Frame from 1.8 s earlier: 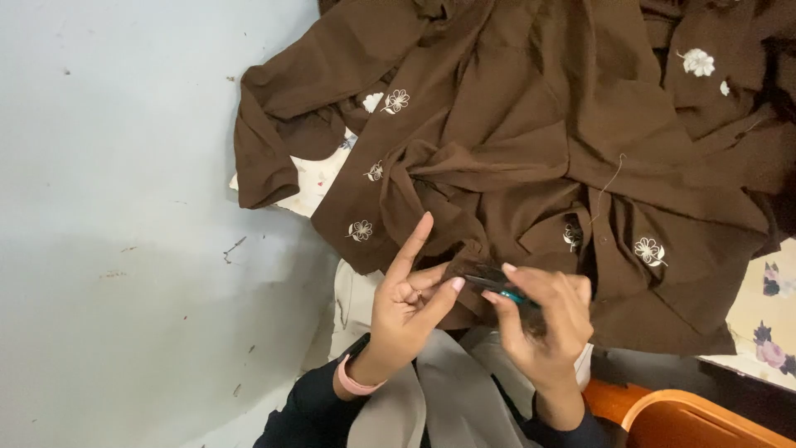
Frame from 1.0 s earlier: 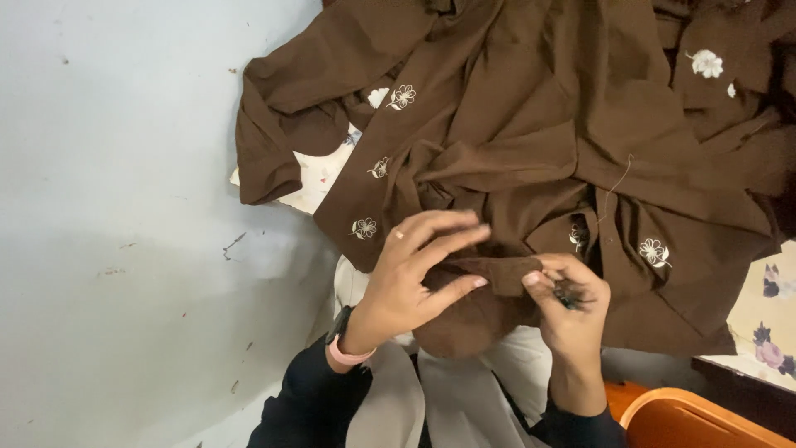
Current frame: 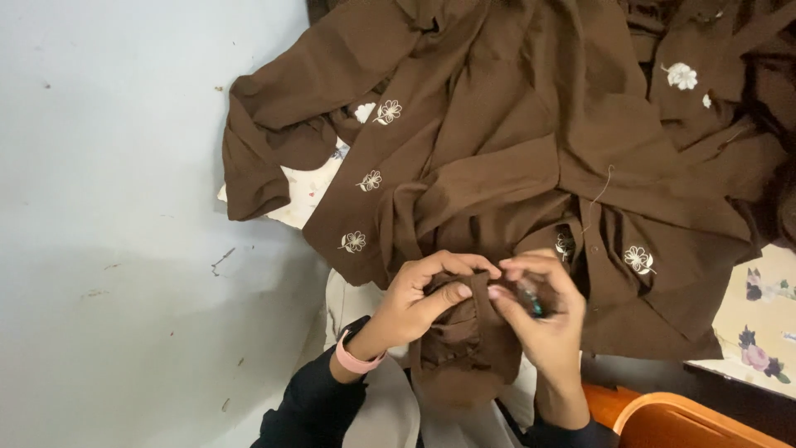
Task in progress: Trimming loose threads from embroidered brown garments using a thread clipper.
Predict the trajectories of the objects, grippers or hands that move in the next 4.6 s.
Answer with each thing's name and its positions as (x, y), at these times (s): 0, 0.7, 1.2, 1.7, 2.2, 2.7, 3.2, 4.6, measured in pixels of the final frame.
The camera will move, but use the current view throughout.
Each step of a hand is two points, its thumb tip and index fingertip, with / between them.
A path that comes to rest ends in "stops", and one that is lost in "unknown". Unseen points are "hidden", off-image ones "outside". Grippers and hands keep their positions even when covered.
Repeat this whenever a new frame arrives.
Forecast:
teal and black thread clipper: (529, 296) (523, 292) (532, 300) (516, 298) (508, 295) (613, 287) (558, 271) (532, 315)
left hand: (470, 287)/(480, 282) (462, 280)/(475, 286) (461, 275)/(478, 274) (467, 279)/(480, 280) (468, 280)/(488, 278) (448, 304)/(472, 293) (463, 324)/(494, 273) (472, 308)/(458, 325)
right hand: (494, 286)/(502, 267) (509, 297)/(515, 281) (519, 301)/(528, 288) (509, 302)/(519, 286) (505, 297)/(509, 287) (586, 239)/(595, 253) (532, 265)/(563, 249) (508, 299)/(515, 298)

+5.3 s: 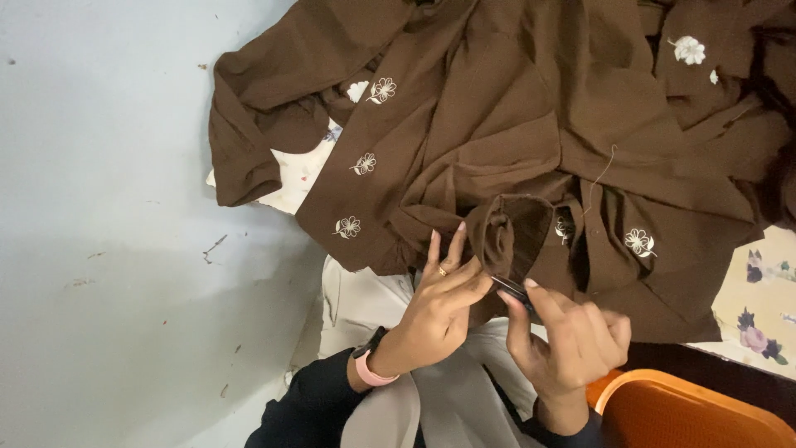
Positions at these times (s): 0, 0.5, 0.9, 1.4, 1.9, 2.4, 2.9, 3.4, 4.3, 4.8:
teal and black thread clipper: (516, 294) (516, 295) (588, 266) (580, 257) (553, 340) (484, 382) (501, 365) (512, 328) (562, 288) (593, 309)
left hand: (461, 285)/(496, 279) (455, 288)/(486, 290) (449, 299)/(478, 262) (426, 267)/(394, 219) (416, 308)/(379, 304) (472, 309)/(480, 309) (454, 310)/(473, 318) (470, 347)/(476, 313) (494, 300)/(494, 268) (495, 90)/(457, 46)
right hand: (508, 292)/(529, 286) (511, 292)/(527, 286) (532, 256)/(582, 199) (533, 238)/(550, 244) (536, 285)/(520, 291) (491, 333)/(483, 330) (508, 327)/(491, 309) (479, 321)/(480, 302) (516, 292)/(537, 264) (736, 417)/(711, 406)

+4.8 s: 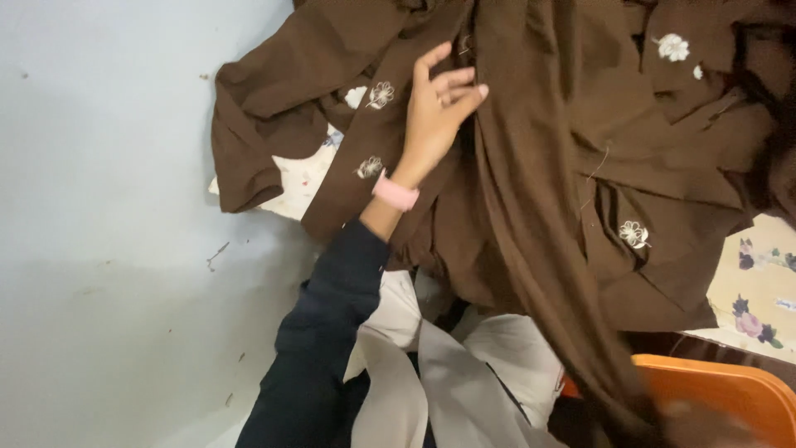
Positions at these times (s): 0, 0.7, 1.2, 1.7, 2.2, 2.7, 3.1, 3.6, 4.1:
teal and black thread clipper: (589, 304) (640, 336) (575, 293) (537, 341) (530, 296) (545, 299) (556, 328) (552, 290) (532, 281)
left hand: (487, 95)/(449, 54) (497, 269)/(470, 226) (490, 274)/(466, 222) (504, 277)/(511, 282) (487, 274)/(506, 289) (487, 302)/(460, 278) (485, 269)/(492, 267) (497, 275)/(480, 245) (494, 278)/(491, 248)
right hand: (730, 403)/(706, 394) (617, 306)/(612, 287) (528, 273)/(527, 274) (515, 302)/(529, 294) (527, 289)/(532, 283) (517, 292)/(544, 280) (537, 293)/(525, 302) (540, 287)/(550, 277) (532, 279)/(538, 273)

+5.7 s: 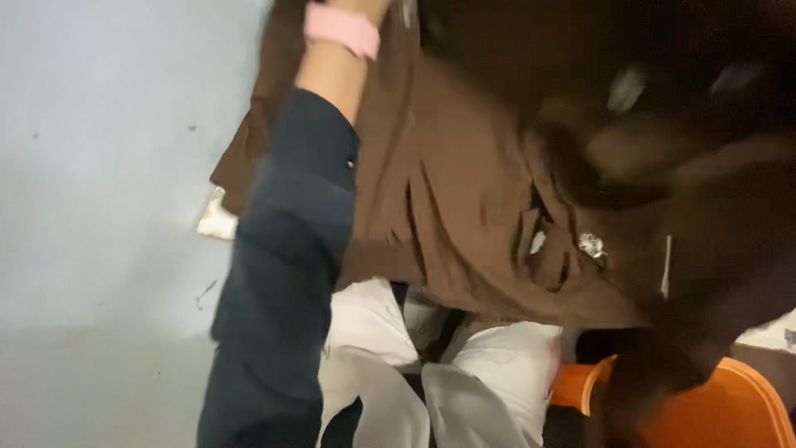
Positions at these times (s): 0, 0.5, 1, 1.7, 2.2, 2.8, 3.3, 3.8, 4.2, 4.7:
teal and black thread clipper: hidden hidden hidden hidden hidden (684, 223) (562, 249) (529, 285) (524, 259) (461, 240)
brown garment with embroidered flowers: (510, 168) (504, 175) (499, 191) (477, 198) (487, 230) (477, 196) (472, 205) (478, 196) (469, 197) (466, 215)
left hand: (435, 29)/(395, 8) (369, 178)/(380, 169) (360, 227)/(357, 220) (346, 258)/(361, 270) (225, 295)/(226, 280) (301, 102)/(271, 68) (484, 180)/(473, 161) (429, 124)/(438, 115) (405, 199)/(400, 232) (416, 238)/(416, 288)

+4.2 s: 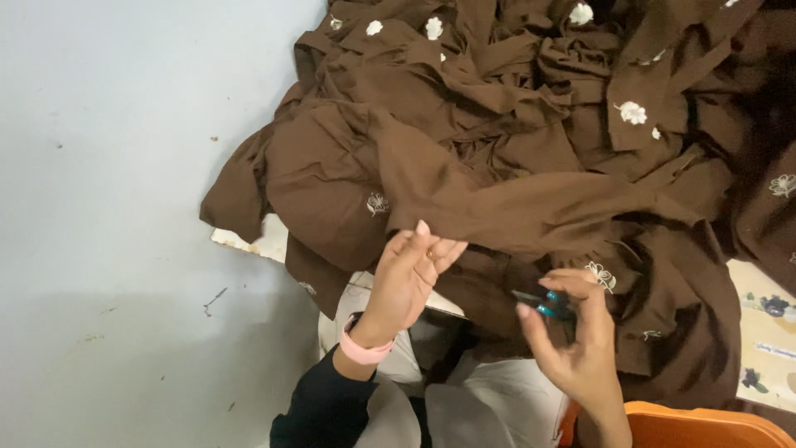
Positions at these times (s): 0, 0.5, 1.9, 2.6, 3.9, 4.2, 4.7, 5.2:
teal and black thread clipper: (547, 304) (480, 280) (504, 277) (470, 277) (511, 320) (495, 320) (543, 344) (587, 366)
brown garment with embroidered flowers: (491, 230) (488, 249) (488, 249) (482, 249) (480, 252) (483, 252) (486, 246) (479, 248)
left hand: (424, 229)/(416, 262) (433, 270)/(428, 323) (439, 285)/(437, 316) (432, 288)/(444, 314) (459, 281)/(442, 299) (468, 288)/(463, 300) (457, 277)/(419, 307) (449, 281)/(445, 271)
right hand: (525, 308)/(548, 286) (497, 279)/(493, 270) (502, 279)/(512, 265) (480, 274)/(478, 268) (477, 292)/(480, 289) (487, 284)/(482, 285) (672, 332)/(636, 318) (556, 319)/(572, 345)

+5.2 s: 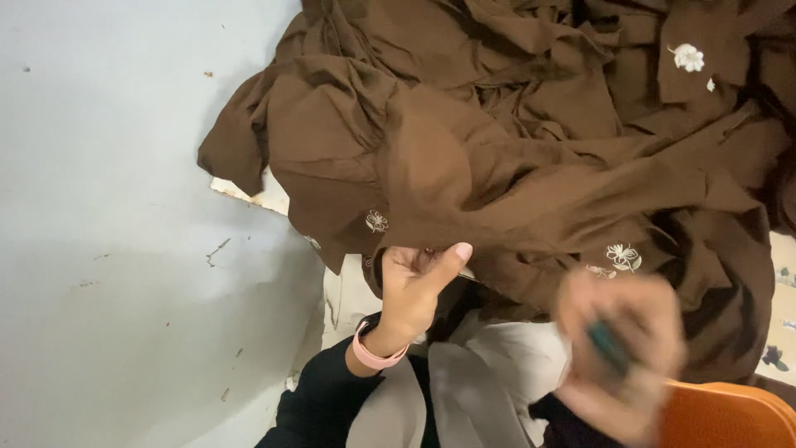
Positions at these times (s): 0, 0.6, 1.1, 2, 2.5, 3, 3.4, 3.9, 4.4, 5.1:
teal and black thread clipper: (607, 343) (509, 246) (476, 244) (542, 285) (533, 250) (512, 248) (503, 246) (572, 250) (546, 312) (546, 249)
left hand: (462, 247)/(458, 235) (458, 247)/(440, 260) (448, 242)/(449, 250) (477, 244)/(442, 200) (482, 251)/(459, 224) (472, 244)/(459, 246) (467, 245)/(453, 236) (460, 239)/(440, 214) (470, 233)/(435, 192) (466, 228)/(439, 194)
right hand: (577, 292)/(592, 321) (499, 237)/(504, 241) (479, 238)/(482, 237) (519, 243)/(517, 246) (524, 241)/(534, 241) (507, 244)/(514, 239) (500, 238)/(504, 239) (539, 243)/(564, 225) (503, 282)/(512, 272) (540, 248)/(554, 242)

